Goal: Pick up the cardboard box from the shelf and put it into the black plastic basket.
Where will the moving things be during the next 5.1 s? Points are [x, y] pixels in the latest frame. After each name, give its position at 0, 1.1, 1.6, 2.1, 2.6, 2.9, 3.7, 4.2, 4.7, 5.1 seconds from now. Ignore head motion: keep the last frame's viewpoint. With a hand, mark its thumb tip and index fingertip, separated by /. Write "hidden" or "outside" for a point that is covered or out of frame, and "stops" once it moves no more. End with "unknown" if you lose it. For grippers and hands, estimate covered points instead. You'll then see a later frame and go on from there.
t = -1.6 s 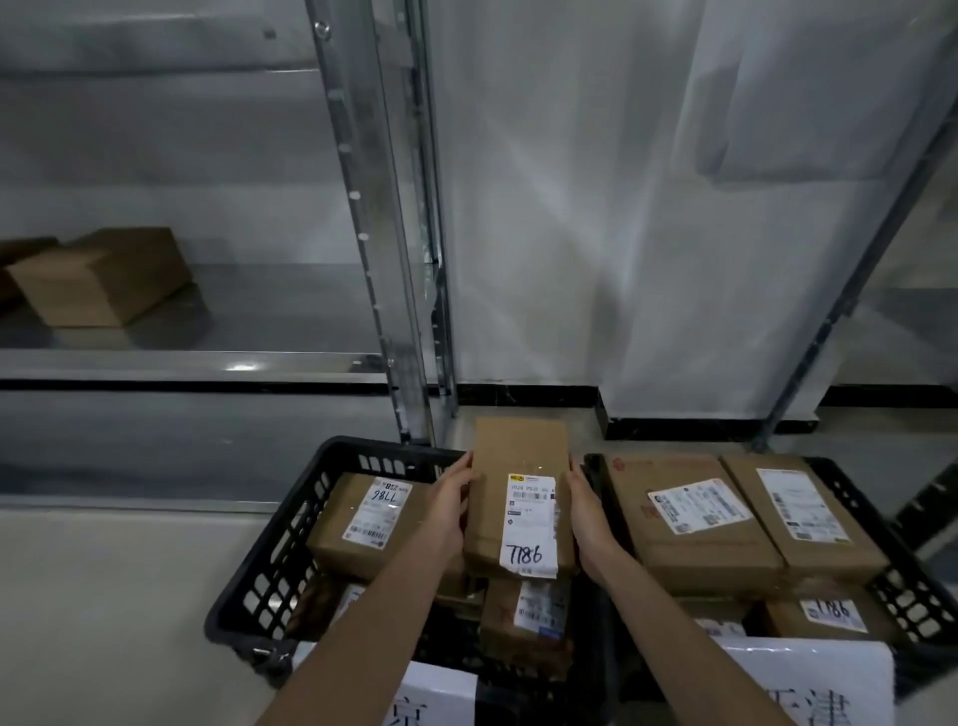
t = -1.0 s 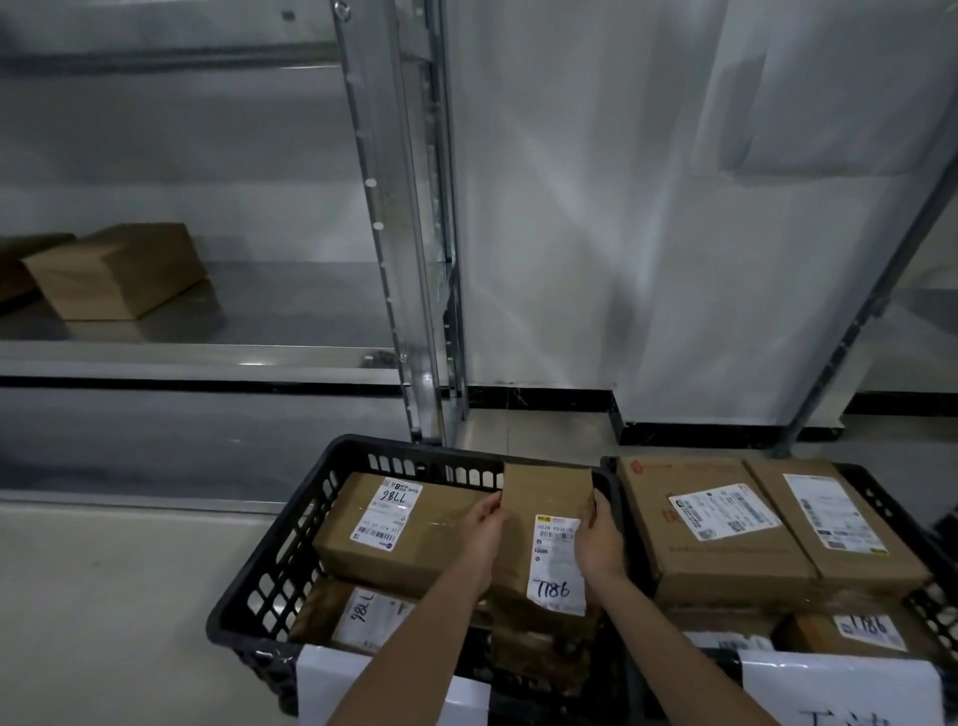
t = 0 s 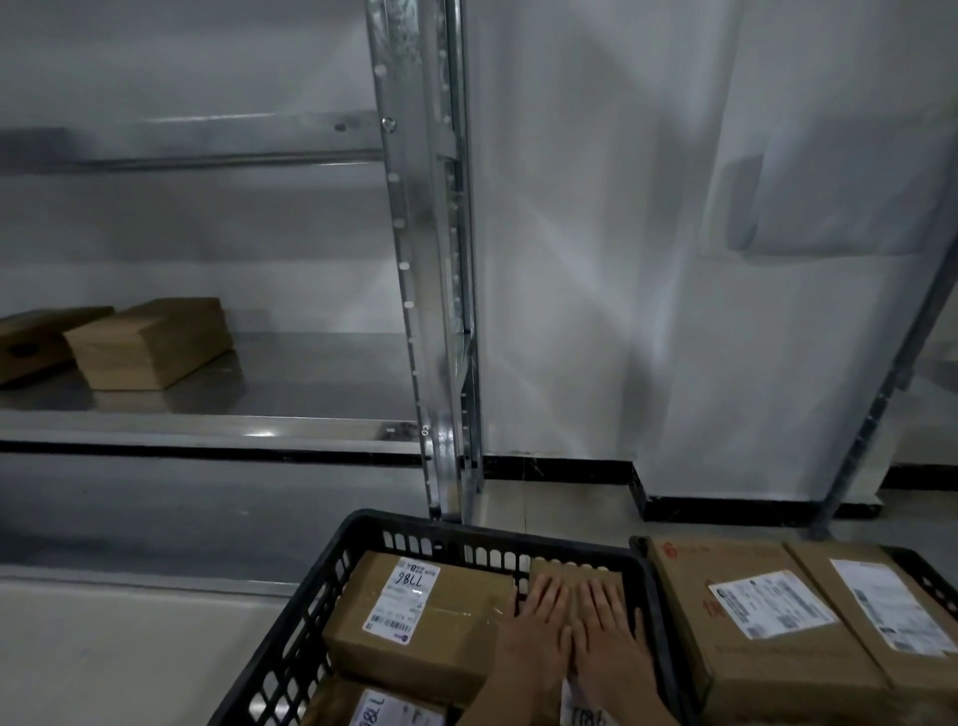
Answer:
left hand: [582, 608]/[564, 573] outside unknown
right hand: [580, 606]/[586, 582] outside outside unknown

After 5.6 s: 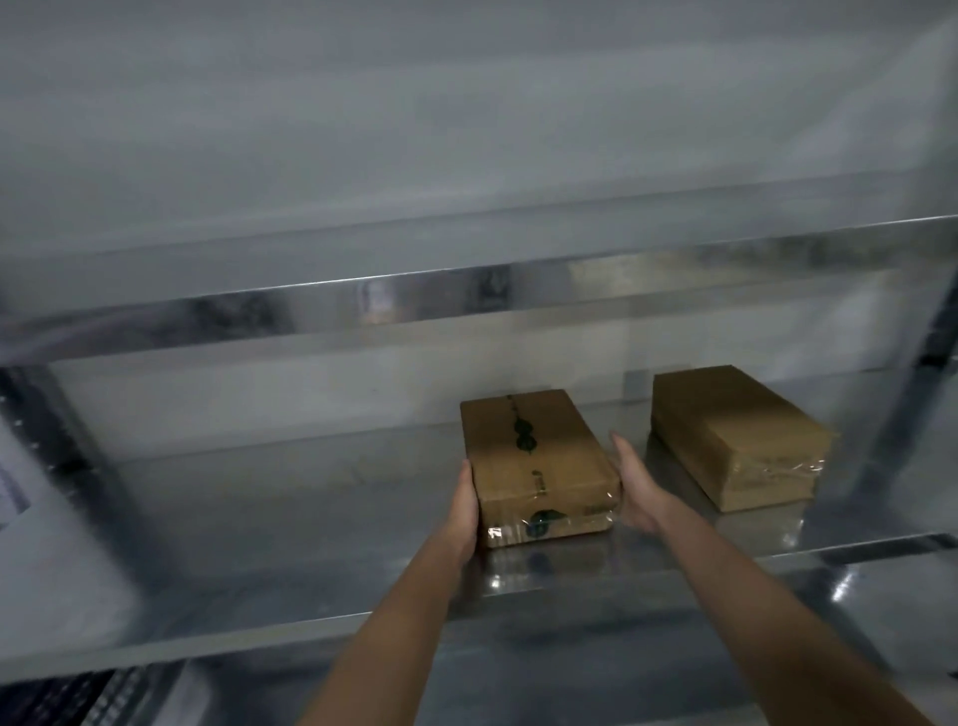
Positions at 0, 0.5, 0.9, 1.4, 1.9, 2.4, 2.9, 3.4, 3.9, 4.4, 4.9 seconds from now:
flat cardboard box with green leaf print: [537, 466] [539, 475] [542, 509] [634, 612] outside hidden hidden hidden hidden hidden hidden
left hand: [468, 459]/[509, 481] [471, 460]/[486, 473] [451, 478]/[486, 497] [475, 548]/[547, 559] unknown
right hand: [609, 435]/[576, 460] [612, 434]/[574, 465] [616, 452]/[581, 484] [813, 497]/[739, 590] unknown

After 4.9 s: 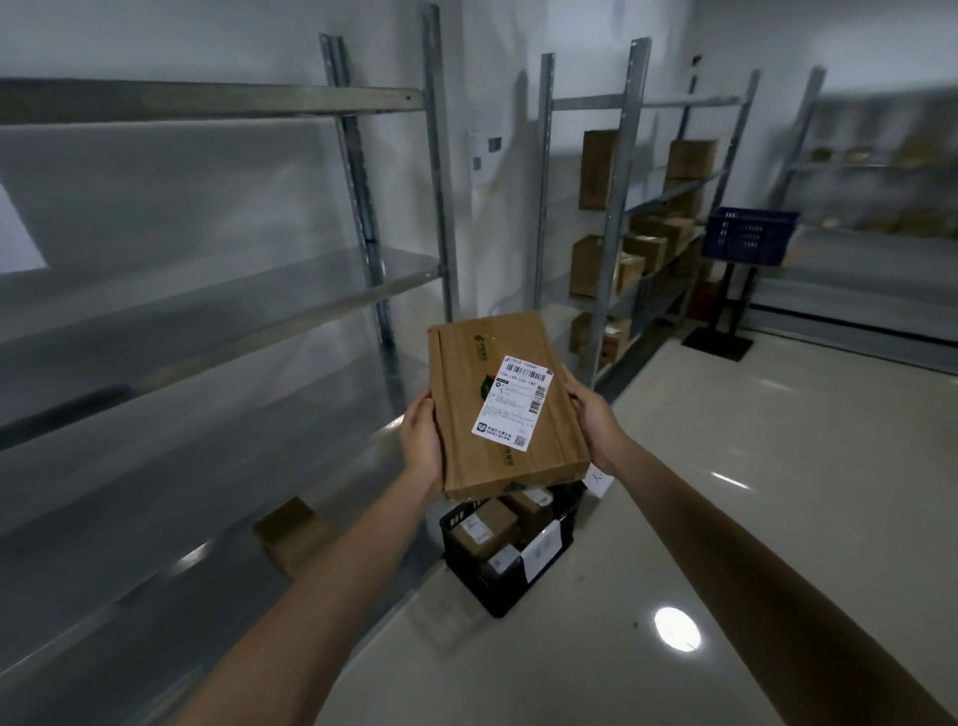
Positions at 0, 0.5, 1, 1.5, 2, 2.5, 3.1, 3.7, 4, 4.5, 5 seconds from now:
flat cardboard box with green leaf print: [506, 404] [602, 324] [604, 285] [601, 276] [569, 311] [544, 319] [514, 346] [503, 409] [495, 472] [492, 511] [493, 513]
left hand: [432, 403]/[442, 388] [541, 320]/[546, 312] [557, 284]/[558, 281] [562, 277]/[563, 277] [536, 310]/[524, 328] [514, 321]/[508, 338] [507, 354]/[494, 373] [497, 421]/[487, 446] [485, 487]/[474, 505] [471, 530]/[478, 543] [474, 530]/[478, 542]
right hand: [564, 382]/[557, 364] [645, 308]/[634, 304] [637, 271]/[628, 265] [623, 260]/[613, 262] [572, 297]/[563, 295] [536, 302]/[524, 301] [527, 322]/[520, 339] [509, 386]/[502, 395] [503, 448]/[499, 455] [500, 487]/[497, 485] [502, 492]/[498, 493]

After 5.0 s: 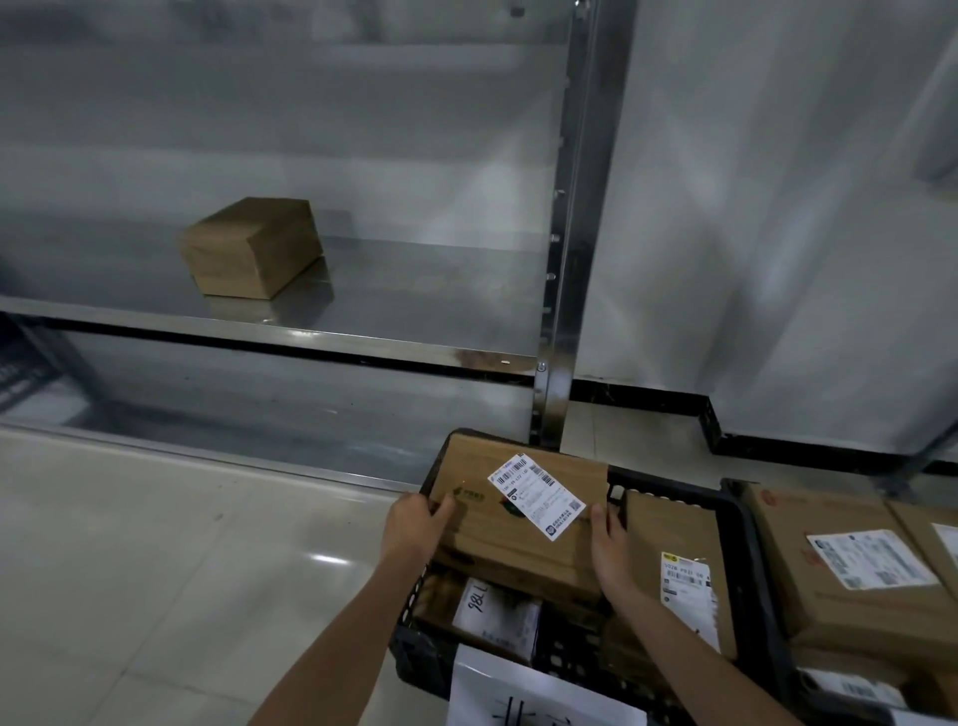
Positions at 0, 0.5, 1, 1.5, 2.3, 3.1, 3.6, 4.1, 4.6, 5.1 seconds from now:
small cardboard box with 705 sticker: [251, 247] [251, 247] [251, 247] [251, 247] [251, 247] [251, 247] [251, 247] [251, 247] [251, 247] [236, 265]
left hand: [453, 495]/[440, 522] [446, 483]/[440, 460] [444, 486]/[452, 447] [276, 211]/[247, 151] unknown
right hand: [596, 503]/[598, 500] [584, 504]/[606, 476] [583, 505]/[610, 474] [388, 225]/[405, 171] unknown

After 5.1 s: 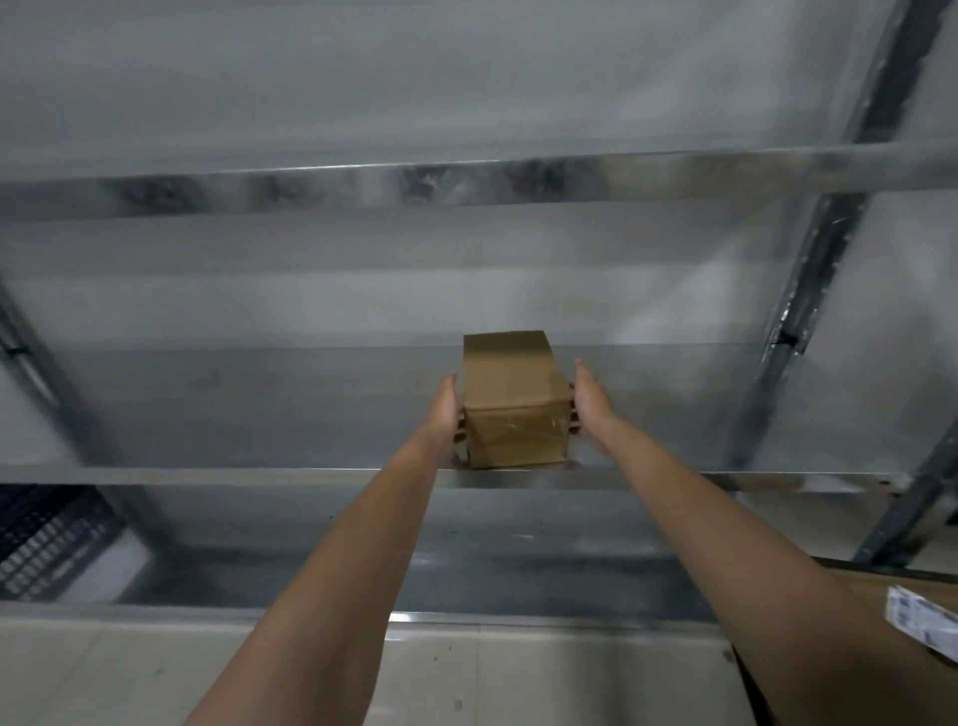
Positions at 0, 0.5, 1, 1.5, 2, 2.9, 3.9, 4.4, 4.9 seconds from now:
small cardboard box with 705 sticker: [515, 400] [519, 407] [529, 383] [521, 392] [527, 380] hidden hidden hidden hidden
left hand: [456, 376]/[474, 393] [460, 379]/[484, 401] [472, 374]/[500, 386] [461, 424]/[480, 384] [421, 393]/[449, 368] outside unknown
right hand: [577, 358]/[556, 390] [586, 372]/[552, 398] [606, 376]/[577, 380] [591, 371]/[556, 379] [637, 322]/[566, 339] unknown

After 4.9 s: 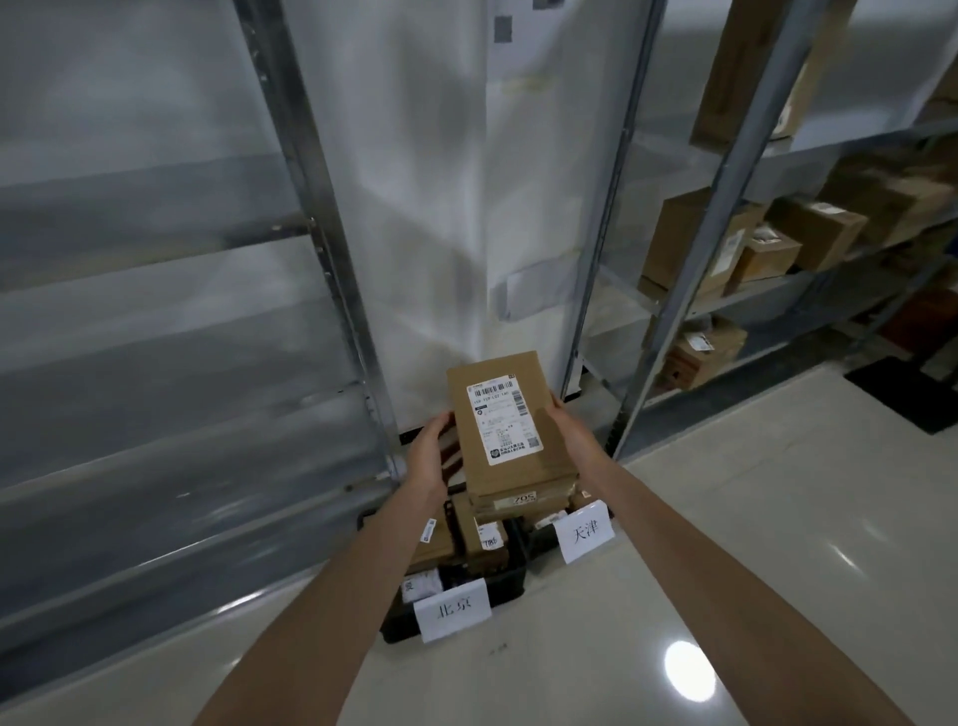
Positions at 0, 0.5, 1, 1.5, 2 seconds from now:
small cardboard box with 705 sticker: [510, 433] [500, 435] [488, 447] [477, 488] [477, 504]
left hand: [451, 416]/[460, 419] [470, 423]/[463, 430] [466, 443]/[457, 446] [460, 478]/[458, 483] [459, 503]/[453, 503]
right hand: [538, 397]/[541, 388] [523, 412]/[516, 408] [506, 430]/[500, 427] [489, 470]/[492, 464] [489, 490]/[492, 478]

